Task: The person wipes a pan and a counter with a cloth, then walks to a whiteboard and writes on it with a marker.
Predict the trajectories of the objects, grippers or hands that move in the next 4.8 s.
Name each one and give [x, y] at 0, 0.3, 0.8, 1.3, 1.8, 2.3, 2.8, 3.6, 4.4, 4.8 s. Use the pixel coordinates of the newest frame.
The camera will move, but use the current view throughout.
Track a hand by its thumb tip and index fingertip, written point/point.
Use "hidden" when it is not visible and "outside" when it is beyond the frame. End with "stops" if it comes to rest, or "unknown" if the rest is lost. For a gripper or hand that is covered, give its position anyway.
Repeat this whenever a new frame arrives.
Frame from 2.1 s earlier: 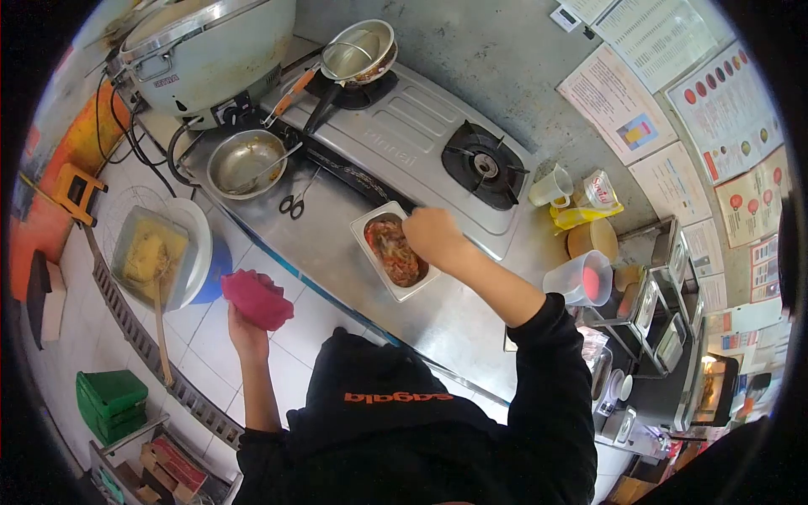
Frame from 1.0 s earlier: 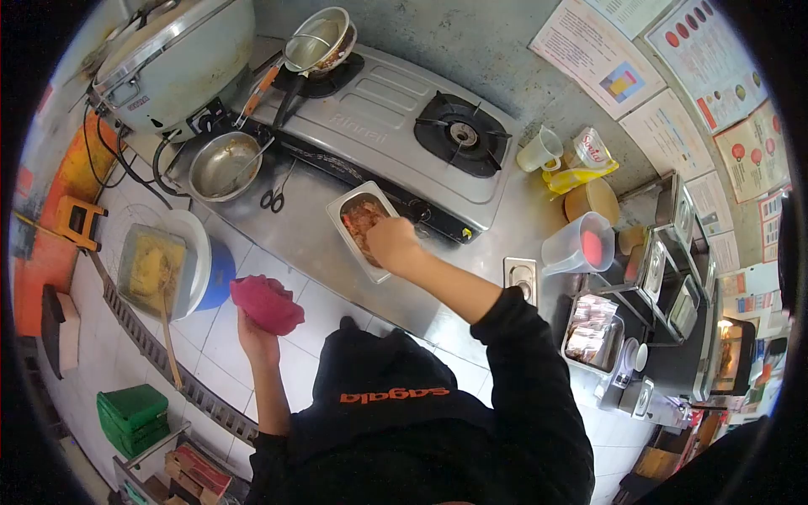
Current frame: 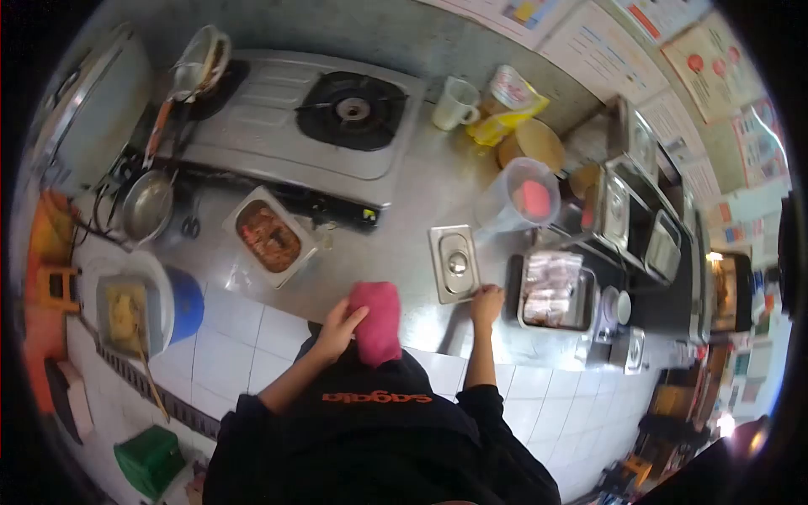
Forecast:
red cloth: [376, 322] [378, 300] [359, 299] [359, 299] [359, 299] [381, 296] [371, 328] [282, 266] [335, 299] [607, 333]
rectangular steel food pan: [269, 236] [269, 236] [269, 236] [269, 236] [269, 236] [269, 236] [269, 236] [261, 227] [335, 235] [623, 284]
rectangular steel pan lid: [454, 263] [444, 256] [274, 192] [250, 227] [259, 231] [259, 231] [259, 231] [256, 226] [333, 229] [627, 280]
black-handled spoon: [290, 246] [290, 246] [290, 246] [290, 246] [290, 246] [290, 246] [290, 246] [309, 263] hidden hidden
left hand: [365, 308]/[367, 299] [374, 300]/[363, 286] [275, 268]/[248, 245] [320, 328]/[309, 311] [301, 328]/[296, 323] [383, 325]/[381, 317] [346, 334]/[334, 316] [260, 273]/[260, 271] [317, 297]/[308, 269] [610, 316]/[609, 294]
right hand: [481, 290]/[486, 290] [477, 283]/[481, 277] [308, 201]/[307, 195] [253, 279]/[249, 274] [268, 296]/[271, 285] [392, 327]/[402, 316] [390, 316]/[383, 306] [304, 227]/[309, 225] [376, 290]/[376, 291] [628, 337]/[624, 343]

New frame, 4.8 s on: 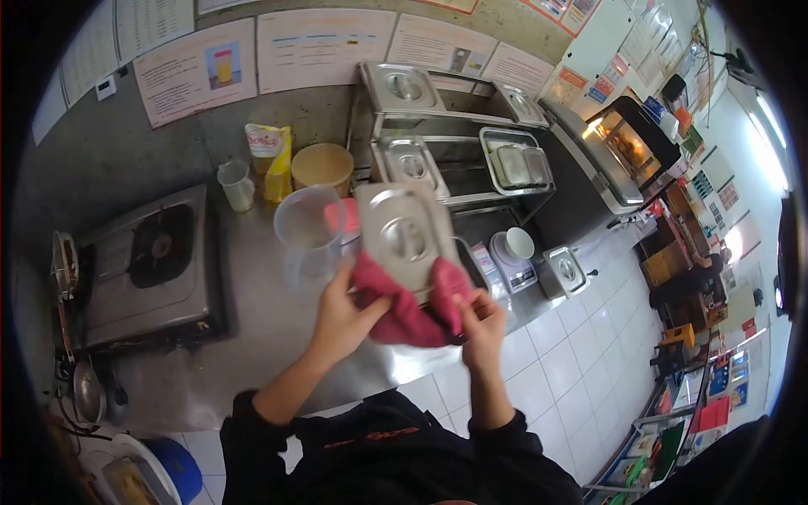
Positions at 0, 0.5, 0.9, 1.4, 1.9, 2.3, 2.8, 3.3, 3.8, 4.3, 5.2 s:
red cloth: [410, 313] [482, 188] [463, 175] [453, 191] [459, 195] [472, 204] [513, 233] [333, 349] [273, 377] [281, 273] [208, 366]
rectangular steel food pan: [407, 246] [475, 152] [460, 143] [447, 152] [453, 156] [455, 163] stops
rectangular steel pan lid: [405, 239] [474, 147] [458, 138] [446, 148] [452, 153] [454, 159] stops
black-handled spoon: hidden [547, 158] [530, 148] hidden hidden hidden hidden hidden hidden hidden hidden
left hand: [389, 296]/[377, 274] [485, 166]/[479, 166] [469, 155]/[462, 155] [455, 171]/[445, 175] [447, 183]/[444, 184] [461, 175]/[455, 173] [509, 218]/[505, 210] [277, 390]/[264, 387] [226, 462]/[213, 458] [194, 425]/[184, 417] [127, 429]/[122, 419]
right hand: [455, 297]/[458, 305] [520, 171]/[516, 178] [500, 157]/[499, 166] [488, 175]/[486, 182] [501, 179]/[504, 186] [518, 190]/[519, 198] [555, 217]/[556, 220] [358, 290]/[378, 293] [253, 403]/[239, 374] [245, 280]/[255, 258] [156, 370]/[158, 349]

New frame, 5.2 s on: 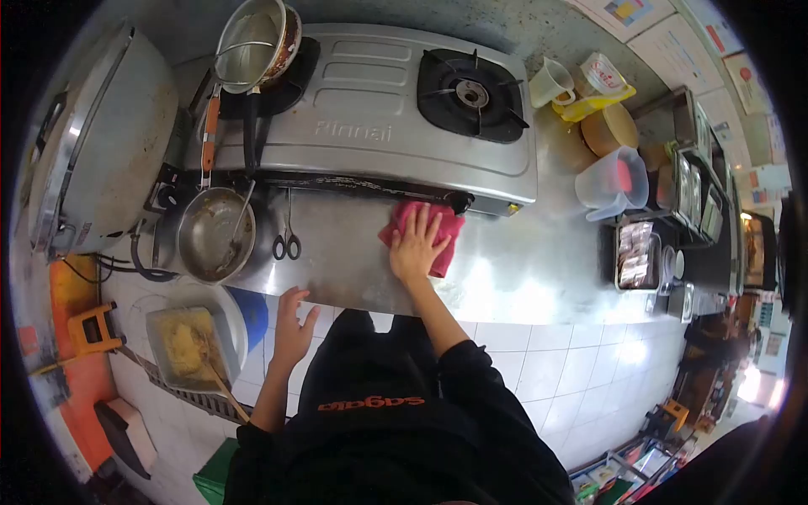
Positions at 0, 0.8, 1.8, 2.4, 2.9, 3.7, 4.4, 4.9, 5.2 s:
red cloth: [423, 236] [499, 248] [451, 281] [556, 291] [635, 336] [676, 252] hidden hidden hidden
black-handled scissors: [287, 237] [288, 274] hidden hidden hidden hidden hidden hidden hidden
left hand: [319, 311]/[307, 294] [298, 291]/[276, 266] [307, 262]/[278, 240] [533, 295]/[533, 269] [578, 368]/[569, 360] [643, 347]/[631, 349] [688, 341]/[684, 338] [689, 338]/[685, 333] [694, 335]/[689, 330]
right hand: [395, 233]/[414, 208] [479, 260]/[491, 237] [453, 284]/[465, 277] [589, 308]/[603, 299] [677, 344]/[676, 335] [619, 365]/[613, 367] [678, 351]/[673, 356] [672, 354]/[669, 355] [686, 348]/[684, 349]

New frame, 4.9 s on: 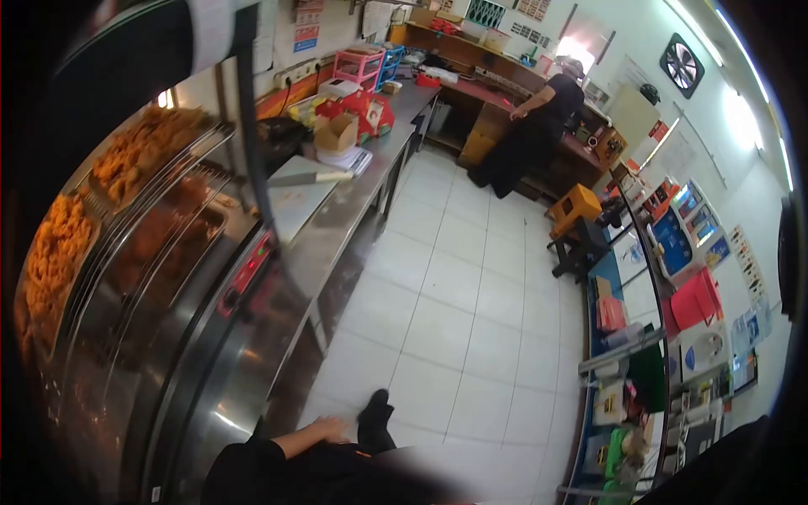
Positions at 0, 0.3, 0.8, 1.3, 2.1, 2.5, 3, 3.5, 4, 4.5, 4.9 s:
black marker cap: hidden hidden hidden hidden hidden hidden hidden [411, 63] [414, 68] [418, 73] [422, 77]
left hand: [350, 443]/[347, 426] [387, 352]/[379, 342] [427, 202]/[424, 203] [428, 112]/[424, 113] [403, 79]/[399, 79] [407, 76]/[403, 78] [408, 76]/[405, 77] [410, 75]/[413, 76] [412, 67]/[411, 68] [419, 57]/[417, 58] [427, 54]/[425, 55]
right hand: [385, 465]/[391, 459] [423, 358]/[426, 359] [488, 247]/[487, 258] [454, 139]/[453, 141] [391, 13]/[396, 6] [384, 9]/[389, 1] [386, 8]/[389, 2] [405, 58]/[409, 59] [406, 67]/[408, 67] [420, 57]/[416, 56] [420, 49]/[422, 51]

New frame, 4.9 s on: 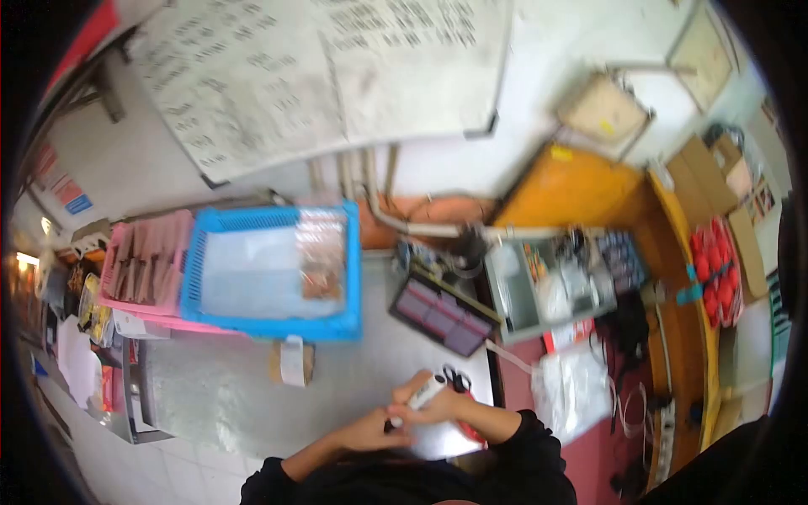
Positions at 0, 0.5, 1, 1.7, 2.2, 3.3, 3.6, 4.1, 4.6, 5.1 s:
white whiteboard marker: [424, 394] outside outside outside outside [464, 253] [466, 349] [480, 378] [481, 384] [480, 391]
black marker cap: [390, 425] [340, 389] [328, 389] [323, 389] [321, 388] [349, 382] [391, 399] [397, 412] [408, 405] [420, 405]
left hand: [415, 442]/[402, 437] [346, 389]/[349, 386] [333, 386]/[339, 385] [325, 387]/[330, 384] [325, 386]/[329, 382] [357, 391]/[352, 388] [402, 421]/[392, 412] [415, 438]/[408, 432] [432, 437]/[429, 422] [448, 445]/[447, 428]
right hand: [389, 412]/[406, 415] outside outside outside outside [445, 266]/[422, 207] [492, 371]/[454, 297] [516, 394]/[473, 331] [515, 403]/[473, 340] [511, 408]/[467, 342]

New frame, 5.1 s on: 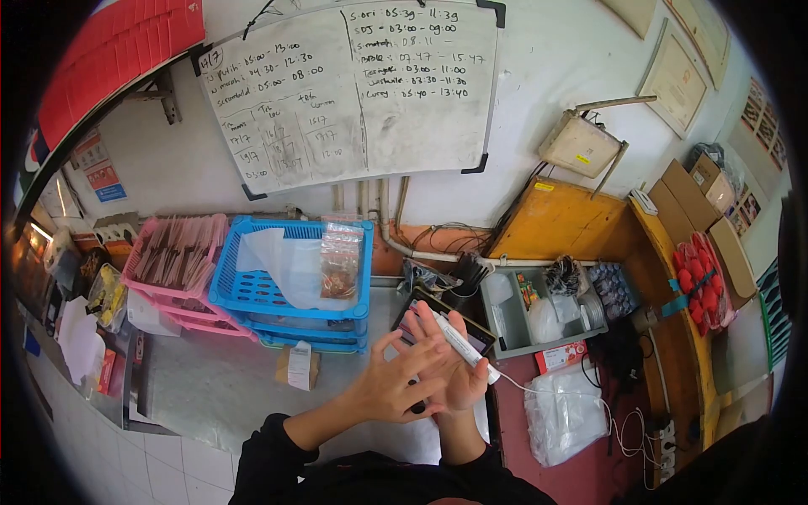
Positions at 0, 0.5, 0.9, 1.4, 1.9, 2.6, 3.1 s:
white whiteboard marker: [466, 348] [470, 349] [446, 361] [489, 68] [494, 69] [506, 73] [513, 187]
black marker cap: [417, 405] [417, 397] [407, 384] [338, 374] [343, 376] [345, 387] [371, 349]
left hand: [440, 407]/[440, 386] [440, 398]/[442, 371] [431, 384]/[427, 356] [361, 373]/[350, 355] [360, 368]/[353, 360] [358, 384]/[355, 377] [380, 355]/[378, 339]
right hand: [491, 360]/[455, 307] [472, 370]/[460, 313] [422, 404]/[443, 328] [467, 53]/[475, 45] [474, 54]/[481, 48] [489, 54]/[494, 50] [482, 167]/[480, 171]

